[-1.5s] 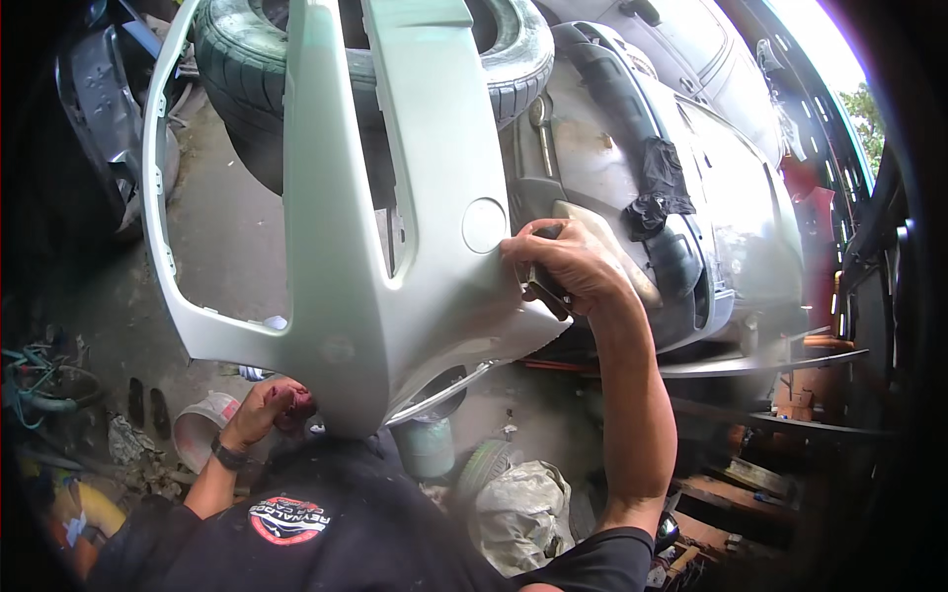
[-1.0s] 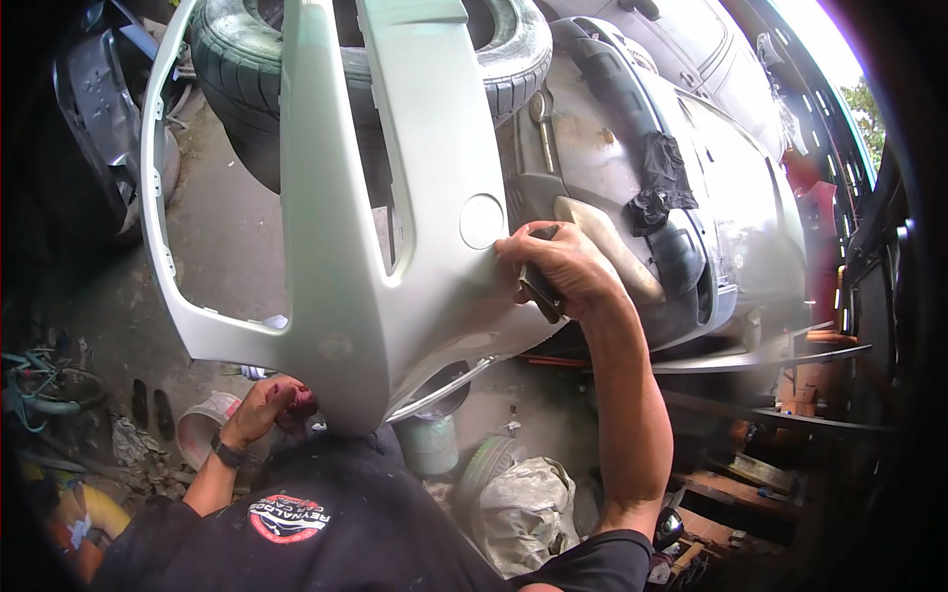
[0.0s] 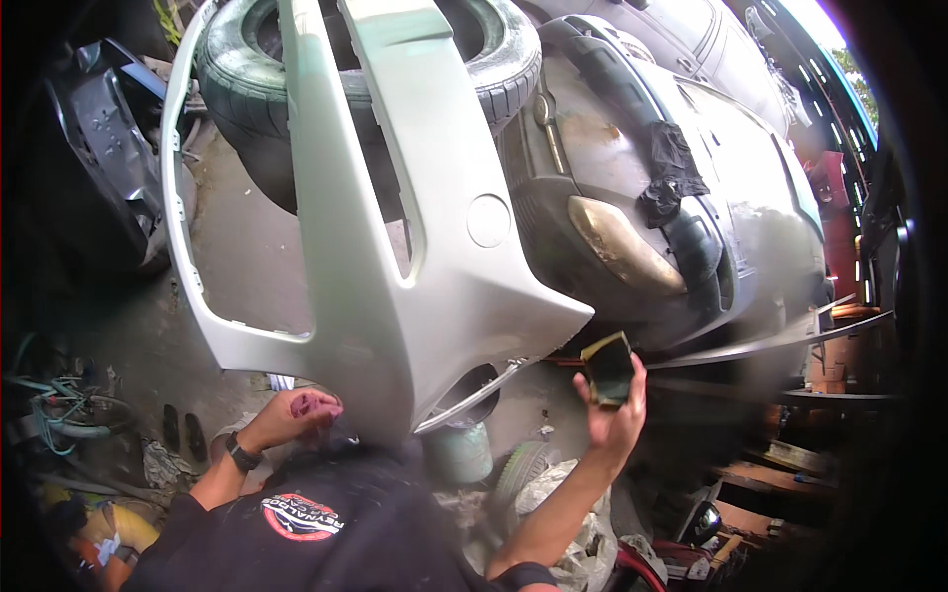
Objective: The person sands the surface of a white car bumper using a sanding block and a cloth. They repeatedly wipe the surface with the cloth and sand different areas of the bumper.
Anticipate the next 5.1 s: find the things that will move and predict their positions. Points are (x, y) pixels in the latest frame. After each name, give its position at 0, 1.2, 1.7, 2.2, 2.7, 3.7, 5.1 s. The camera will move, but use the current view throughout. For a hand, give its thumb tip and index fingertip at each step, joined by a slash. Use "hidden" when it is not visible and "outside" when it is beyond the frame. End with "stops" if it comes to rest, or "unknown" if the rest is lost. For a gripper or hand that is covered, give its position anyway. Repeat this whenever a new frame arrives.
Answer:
dark sandpaper sheet with yellow backing: (609, 369) (515, 328) (512, 301) (520, 317) (519, 341) (526, 341) (512, 325)
pink cloth: (311, 406) (545, 267) (538, 242) (527, 241) (528, 247) (530, 249) (525, 233)
left hand: (332, 412)/(335, 408) (559, 290)/(561, 257) (544, 269)/(509, 254) (540, 265)/(501, 250) (540, 267)/(502, 255) (541, 269)/(506, 253) (531, 254)/(498, 242)
right hand: (642, 373)/(632, 353) (484, 338)/(520, 320) (481, 317)/(518, 294) (488, 320)/(521, 306) (506, 343)/(518, 331) (505, 341)/(525, 325) (492, 330)/(513, 316)

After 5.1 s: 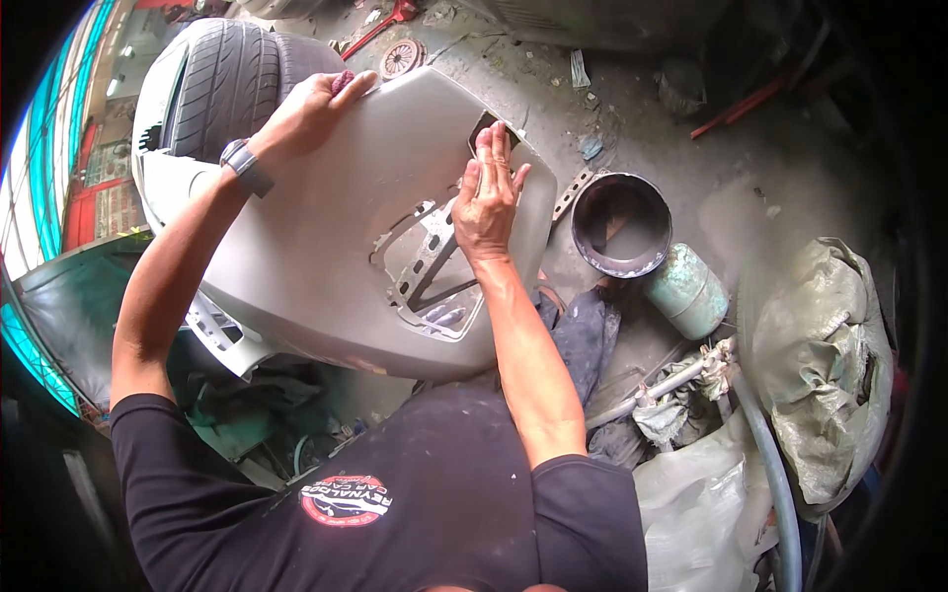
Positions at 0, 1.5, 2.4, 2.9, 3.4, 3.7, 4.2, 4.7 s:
dark sandpaper sheet with yellow backing: (490, 136) (377, 174) (509, 138) (400, 134) (556, 189) (537, 192) (558, 215) (560, 210)
pink cloth: (342, 81) (333, 81) (328, 87) (317, 88) stops
left hand: (369, 81)/(349, 110) (364, 78)/(343, 107) (362, 82)/(340, 118) (344, 84)/(334, 113) (351, 100)/(335, 118) (354, 99)/(337, 119) (351, 99)/(326, 120) (350, 97)/(323, 121)
right hand: (465, 164)/(480, 127) (377, 224)/(377, 169) (478, 164)/(506, 133) (379, 191)/(386, 136) (538, 211)/(561, 185) (511, 220)/(527, 170) (531, 225)/(548, 196) (538, 217)/(552, 193)

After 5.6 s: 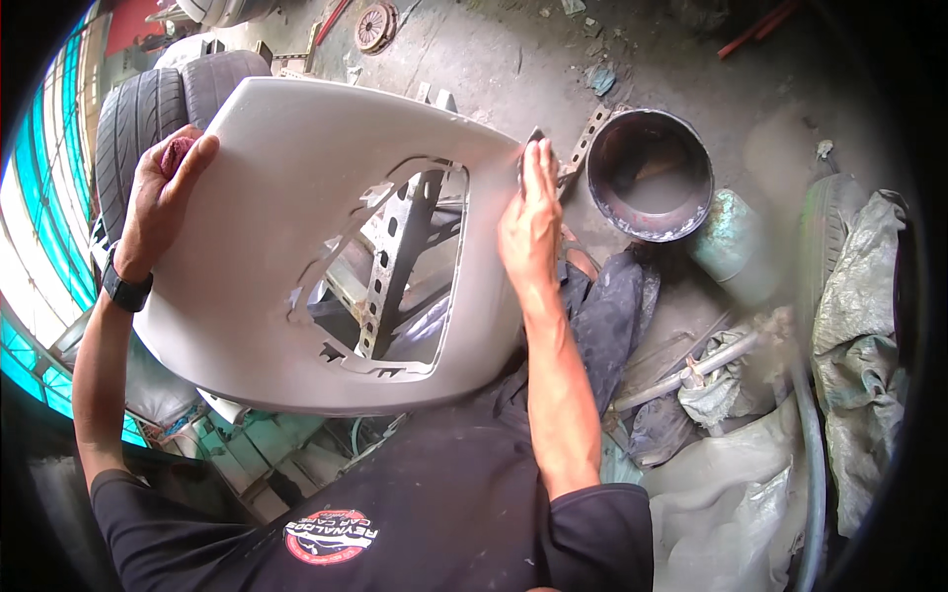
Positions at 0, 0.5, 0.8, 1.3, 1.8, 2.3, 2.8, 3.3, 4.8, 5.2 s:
dark sandpaper sheet with yellow backing: (533, 152) (520, 170) (519, 169) (512, 161) (514, 153) (571, 168) (511, 174) (507, 183) (641, 207) (630, 203)
left hand: (211, 143)/(206, 173) (210, 140)/(206, 172) (211, 144)/(205, 177) (210, 144)/(205, 173) (211, 144)/(206, 173) (210, 143)/(207, 171) (217, 137)/(210, 171) (213, 143)/(206, 174) (159, 193)/(164, 192) unknown
right hand: (520, 195)/(534, 141) (483, 205)/(517, 163) (480, 188)/(514, 149) (494, 193)/(514, 155) (505, 183)/(520, 146) (559, 179)/(573, 162) (507, 214)/(523, 158) (495, 218)/(519, 163) (654, 202)/(660, 194) (629, 194)/(663, 188)

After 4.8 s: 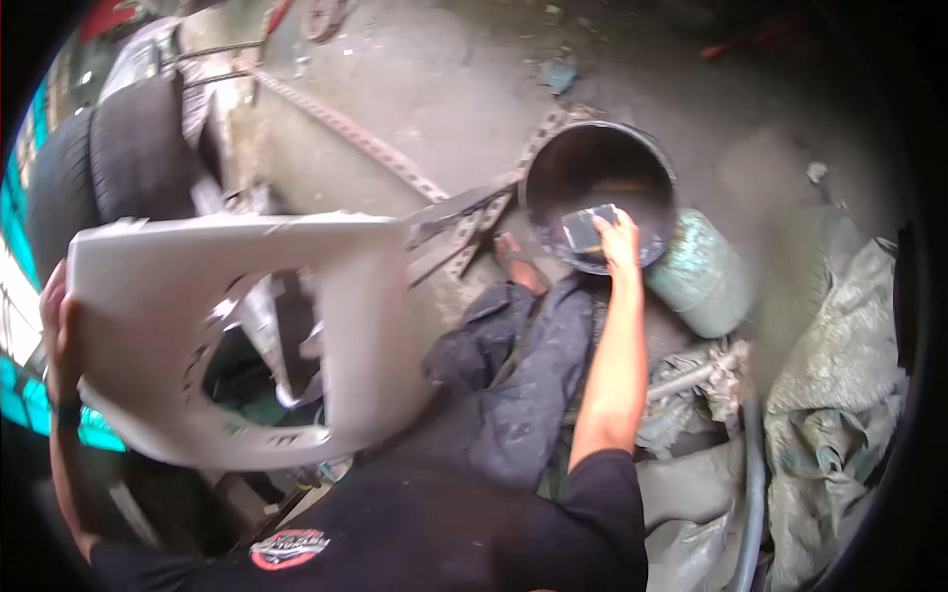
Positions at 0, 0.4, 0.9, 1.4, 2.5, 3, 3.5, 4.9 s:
dark sandpaper sheet with yellow backing: (590, 226) (573, 228) (544, 230) (401, 282) (344, 212) (431, 209) (430, 214) (449, 249)
right hand: (605, 222)/(613, 211) (580, 205)/(620, 199) (576, 235)/(557, 221) (367, 301)/(410, 255) (303, 260)/(359, 200) (413, 238)/(448, 204) (394, 253)/(428, 209) (426, 254)/(456, 219)

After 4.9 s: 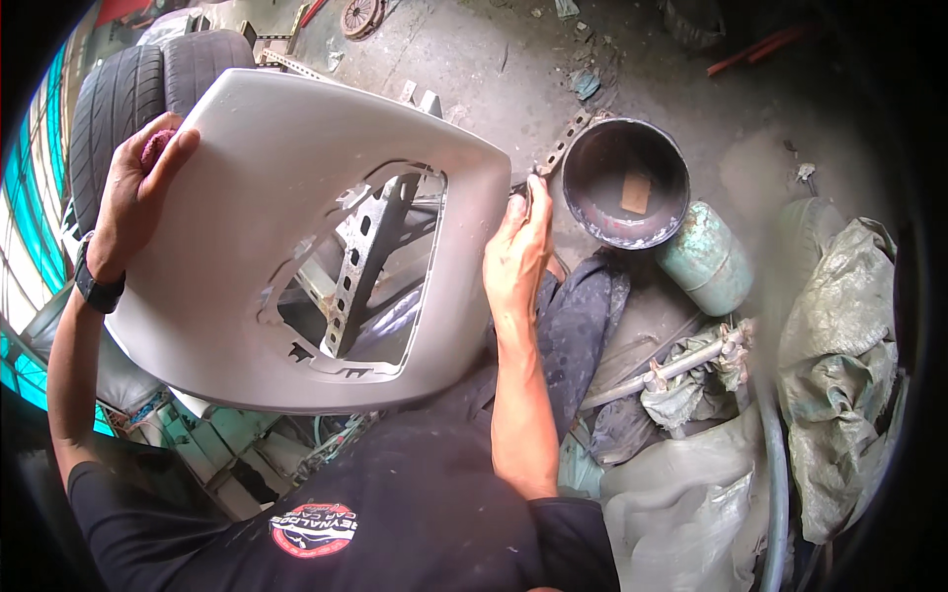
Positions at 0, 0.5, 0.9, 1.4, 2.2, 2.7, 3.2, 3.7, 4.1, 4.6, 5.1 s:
dark sandpaper sheet with yellow backing: (530, 192) (516, 177) (520, 165) (518, 169) (521, 173) (513, 181) (512, 192) (533, 166) (527, 204) (572, 215) (574, 285)
pink cloth: (157, 148) (156, 149) (157, 143) (158, 144) (156, 146) (154, 148) (157, 148) (152, 147) (147, 149) (118, 133) (449, 299)
left hand: (192, 133)/(189, 158) (192, 136)/(190, 157) (196, 130)/(191, 153) (195, 135)/(187, 161) (192, 135)/(189, 157) (189, 136)/(186, 159) (190, 134)/(185, 158) (182, 135)/(176, 159) (178, 135)/(171, 160) (87, 131)/(116, 116) (485, 352)/(516, 199)
right hand: (514, 193)/(536, 171) (480, 187)/(509, 158) (479, 182)/(511, 153) (478, 188)/(511, 159) (479, 188)/(510, 160) (471, 196)/(502, 167) (475, 187)/(508, 158) (507, 193)/(525, 147) (501, 227)/(522, 189) (580, 232)/(580, 208) (634, 266)/(604, 247)

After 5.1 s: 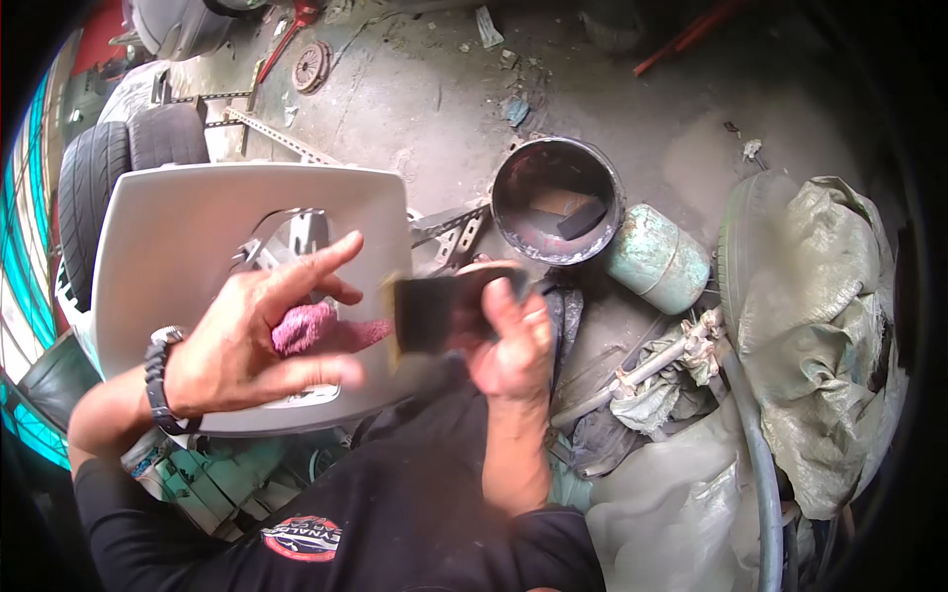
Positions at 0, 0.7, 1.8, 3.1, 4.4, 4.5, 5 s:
dark sandpaper sheet with yellow backing: (441, 311) (443, 349) (406, 302) (449, 231) (405, 302) (372, 294) (403, 368)
pink cloth: (314, 330) (408, 319) (344, 351) (362, 292) (358, 345) (350, 343) (338, 373)
black sanding block: (581, 221) (573, 228) (414, 336) (438, 281) (427, 318) (416, 339) (454, 369)
left hand: (351, 368)/(359, 251) (412, 359)/(396, 351) (362, 319)/(379, 318) (360, 272)/(364, 275) (402, 365)/(374, 277) (386, 340)/(370, 298) (365, 329)/(369, 359)
right hand: (497, 286)/(469, 274) (566, 229)/(562, 206) (402, 337)/(436, 261) (462, 229)/(463, 194) (445, 284)/(433, 243) (436, 299)/(440, 244) (471, 320)/(438, 271)

